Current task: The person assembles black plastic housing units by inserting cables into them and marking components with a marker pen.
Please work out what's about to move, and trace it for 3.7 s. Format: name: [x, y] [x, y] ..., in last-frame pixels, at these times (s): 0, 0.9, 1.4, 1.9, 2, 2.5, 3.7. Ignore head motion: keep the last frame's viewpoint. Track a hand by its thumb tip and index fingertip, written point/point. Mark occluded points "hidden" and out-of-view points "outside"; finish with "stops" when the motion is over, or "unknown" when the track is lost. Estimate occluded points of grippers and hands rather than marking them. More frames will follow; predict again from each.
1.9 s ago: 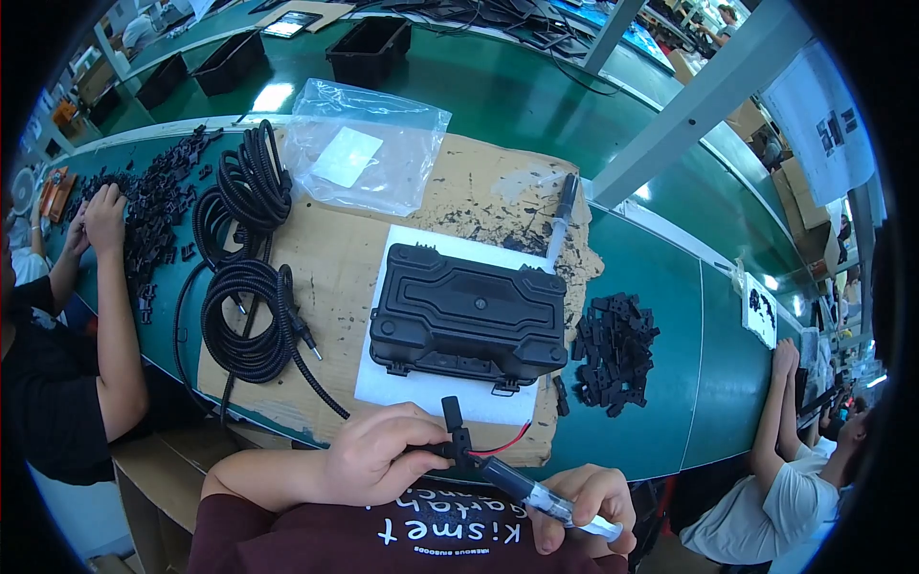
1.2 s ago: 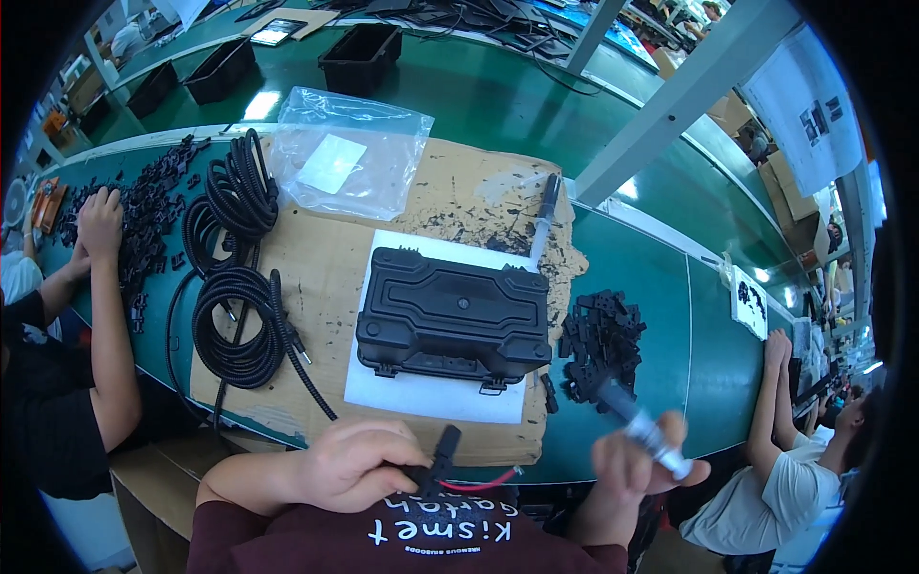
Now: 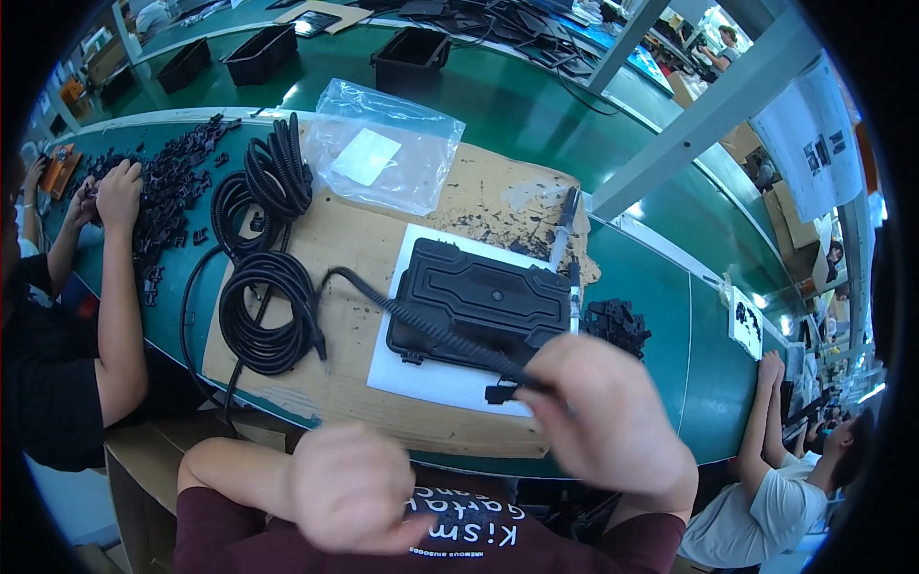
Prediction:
coiled black ribbed cable: [270, 313] [280, 328] stops
left hand: [427, 500]/[396, 495] [409, 376]/[392, 305] [408, 372]/[394, 295] [423, 360]/[409, 256] [429, 356]/[415, 240] [440, 364]/[422, 240] [459, 367]/[461, 357]
right hand: [531, 401]/[531, 380] [516, 367]/[516, 346] [506, 370]/[509, 347] [500, 365]/[503, 344] [496, 368]/[497, 347] [529, 365]/[509, 357] [512, 370]/[516, 350]

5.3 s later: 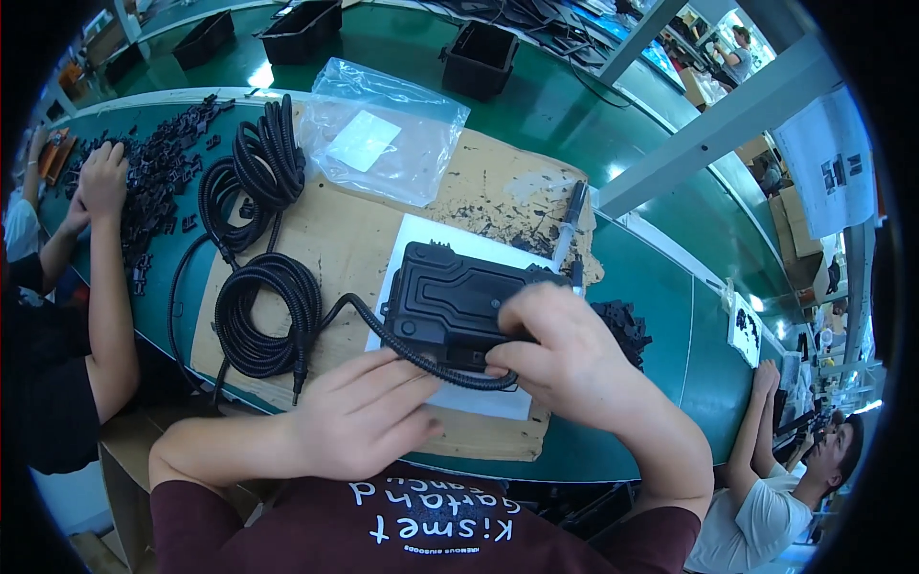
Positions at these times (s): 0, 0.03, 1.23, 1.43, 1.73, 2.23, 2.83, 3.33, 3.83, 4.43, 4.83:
black plastic housing: [471, 306] [469, 305] [704, 403] [700, 397] [697, 392] [763, 406] stops
coiled black ribbed cable: [269, 316] [270, 315] [673, 255] [768, 373] stops
black plastic housing: [480, 60] [480, 60] [480, 60] [480, 60] [480, 60] [514, 57] [580, 254] [501, 321] [482, 315] [478, 310] [480, 308]
left hand: [415, 411]/[411, 395] [400, 415]/[396, 398] [691, 318]/[701, 311] [660, 389]/[687, 376] [528, 174]/[545, 135] [494, 91]/[497, 82] [483, 364]/[510, 364] [350, 272]/[379, 234] outside [250, 250]/[242, 228] [227, 291]/[217, 272]
right hand: [520, 373]/[506, 360] [519, 369]/[505, 355] [703, 415]/[705, 411] [708, 400]/[706, 402] [709, 395]/[708, 394] [742, 408]/[757, 396] [632, 288]/[575, 230] [556, 336]/[518, 288] [535, 307]/[478, 349] [514, 351]/[491, 285] [493, 382]/[465, 336]

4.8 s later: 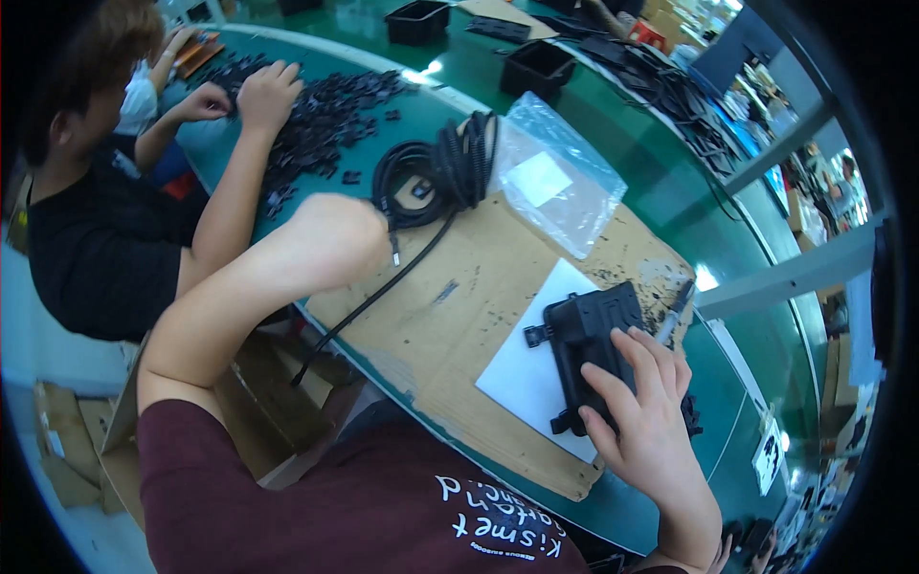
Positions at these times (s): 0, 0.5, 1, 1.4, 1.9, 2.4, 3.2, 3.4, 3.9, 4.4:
coiled black ribbed cable: [464, 161] [462, 165] [487, 171] [515, 177] [534, 178] [523, 178] [565, 195] stops
small black rubber tab: hidden hidden [620, 449] [620, 449] hidden hidden [621, 446] [616, 459] [602, 452] [600, 451]
left hand: [374, 256]/[371, 236] [349, 338]/[358, 331] [387, 271]/[416, 270] [487, 492]/[534, 435] [518, 476]/[520, 465] [518, 456]/[528, 450] [524, 480]/[528, 472] [548, 463]/[556, 456] [548, 468]/[546, 464] [548, 465]/[547, 462]
right hand: [594, 416]/[595, 371] [470, 471]/[473, 414] [513, 446]/[491, 439] [517, 482]/[522, 457] [576, 452]/[637, 400] [597, 429]/[623, 366] [602, 469]/[616, 462] [593, 475]/[608, 470] [575, 476]/[588, 464] [569, 466]/[581, 457]

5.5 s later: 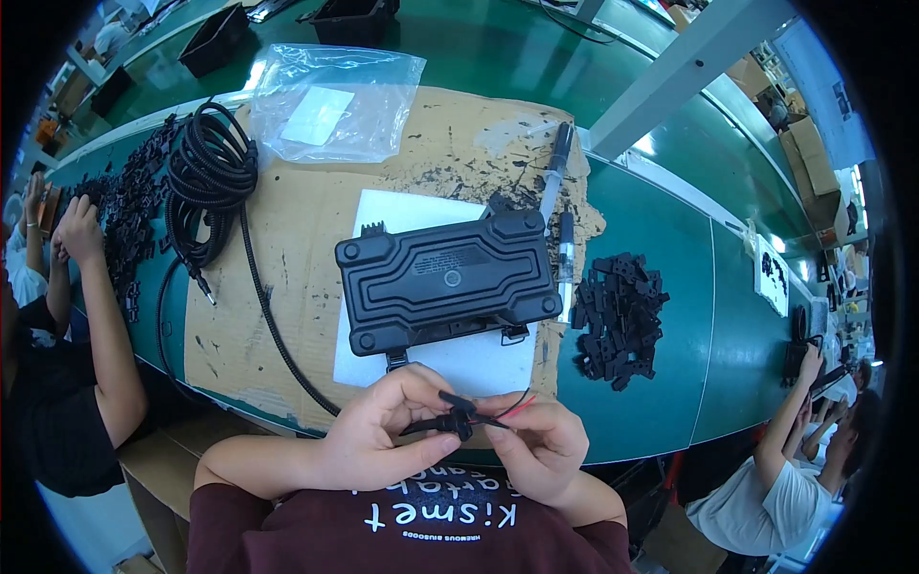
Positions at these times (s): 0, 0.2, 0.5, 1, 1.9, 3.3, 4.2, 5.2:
small black rubber tab: [462, 406] [455, 402] [461, 402] [460, 430] [457, 417] [440, 428] [450, 419] [449, 420]
left hand: [447, 445]/[446, 406] [447, 446]/[448, 403] [441, 430]/[440, 354] [446, 443]/[442, 420] [444, 448]/[431, 422] [447, 466]/[459, 443] [446, 466]/[435, 393] [441, 436]/[455, 422]
right hand: [485, 428]/[495, 414] [477, 434]/[483, 422] [477, 432]/[471, 414] [478, 442]/[478, 429] [478, 447]/[478, 436] [486, 455]/[484, 441] [468, 450]/[478, 438] [574, 332]/[567, 276]

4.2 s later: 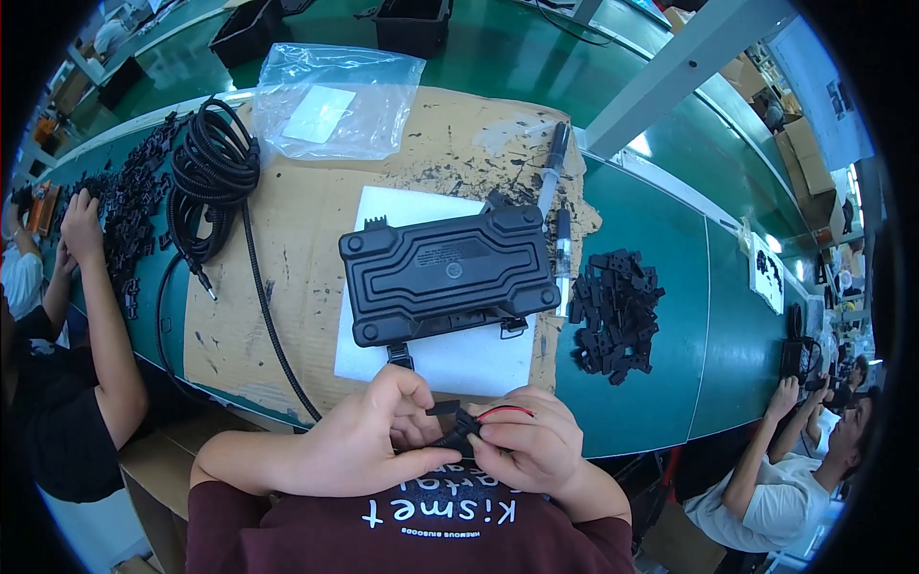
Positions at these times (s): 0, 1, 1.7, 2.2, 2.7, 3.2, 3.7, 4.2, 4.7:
syringe of black glue: [563, 258] [565, 257] [540, 475] [532, 474] [536, 482] [552, 480] [564, 485] [523, 514] [520, 508]
small black rubber tab: [451, 412] [450, 413] [455, 408] [460, 422] [457, 426] [457, 399] [455, 404] [476, 414] [480, 422]
left hand: [448, 458]/[436, 386] [442, 429]/[456, 415] [442, 408]/[458, 385] [441, 416]/[458, 392] [442, 421]/[447, 400] [443, 436]/[445, 417] [438, 449]/[445, 428] [440, 410]/[443, 397] [436, 413]/[439, 412]
right hand: [469, 442]/[479, 430] [571, 327]/[564, 272] outside/[548, 525] [575, 564]/[549, 519] [588, 567]/[556, 524] [643, 540]/[588, 511] [656, 533]/[598, 513] outside/[538, 560] outside/[533, 551]

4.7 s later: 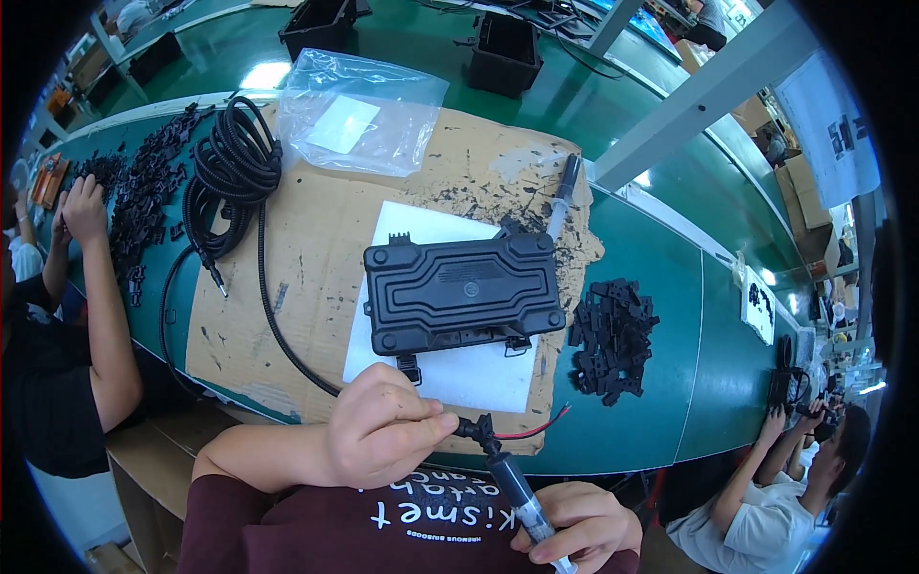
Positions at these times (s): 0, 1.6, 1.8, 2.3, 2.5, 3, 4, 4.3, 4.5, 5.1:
syringe of black glue: [527, 509] [583, 273] stops
coiled black ribbed cable: [238, 152] [237, 153] [238, 151] [239, 153] [233, 160] [219, 165] [252, 180] [266, 178] stops
small black rubber tab: [485, 432] [470, 435] [464, 436] [490, 408] hidden hidden [522, 362] [510, 368] [513, 362] [504, 367]
left hand: [443, 422]/[449, 421] [452, 441]/[474, 423] [442, 441]/[471, 420] [450, 444]/[431, 429] [445, 458]/[439, 447] [450, 491]/[455, 472] [412, 363]/[389, 188] [417, 367]/[396, 183] [415, 367]/[396, 184] [421, 360]/[405, 187]
right hand: outside/[531, 555] [486, 471]/[499, 414] [484, 459]/[502, 424] [488, 496]/[482, 474] [499, 452]/[486, 424] [406, 461]/[423, 436] [569, 445]/[567, 417] [553, 454]/[557, 430] [552, 448]/[558, 422] [532, 450]/[533, 429]

